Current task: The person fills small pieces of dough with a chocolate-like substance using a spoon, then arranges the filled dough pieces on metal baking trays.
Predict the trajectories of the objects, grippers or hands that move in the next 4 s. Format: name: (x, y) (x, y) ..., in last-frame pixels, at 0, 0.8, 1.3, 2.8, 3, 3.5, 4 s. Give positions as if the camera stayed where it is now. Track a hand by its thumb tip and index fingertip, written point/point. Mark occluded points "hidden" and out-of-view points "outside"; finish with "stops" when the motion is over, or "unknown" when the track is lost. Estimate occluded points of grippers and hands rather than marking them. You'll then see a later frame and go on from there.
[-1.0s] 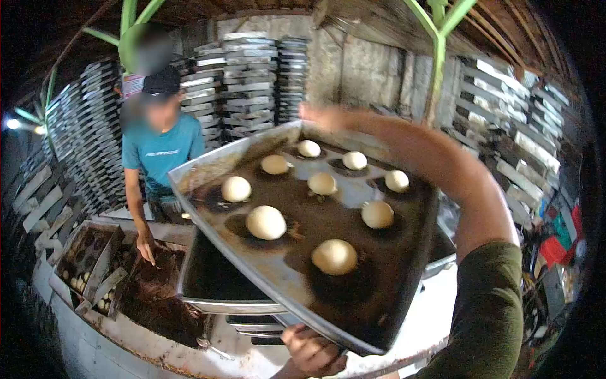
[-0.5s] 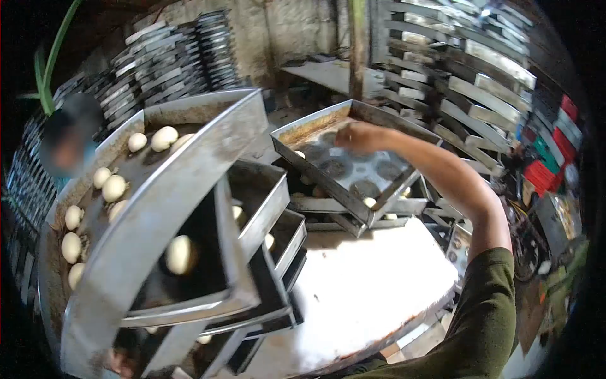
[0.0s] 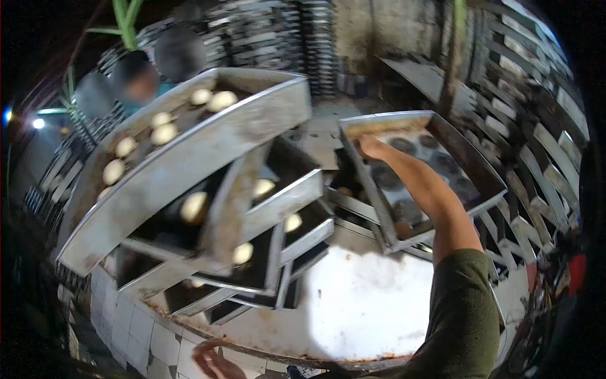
small piece of pale dough: (358, 145) (165, 343) (143, 297) (133, 322) (157, 338) hidden hidden
metal spoon: hidden (137, 291) (154, 282) (163, 284) (163, 284) hidden hidden
left hand: (208, 357)/(209, 345) (169, 355)/(166, 340) (142, 298)/(145, 294) (135, 317)/(139, 311) (153, 334)/(159, 330) (348, 341)/(355, 329) (264, 369)/(270, 366)
right hand: (356, 138)/(354, 130) (149, 306)/(153, 303) (164, 287)/(164, 284) (130, 326)/(132, 321) (164, 349)/(163, 342) (355, 357)/(357, 350) (362, 318)/(366, 315)

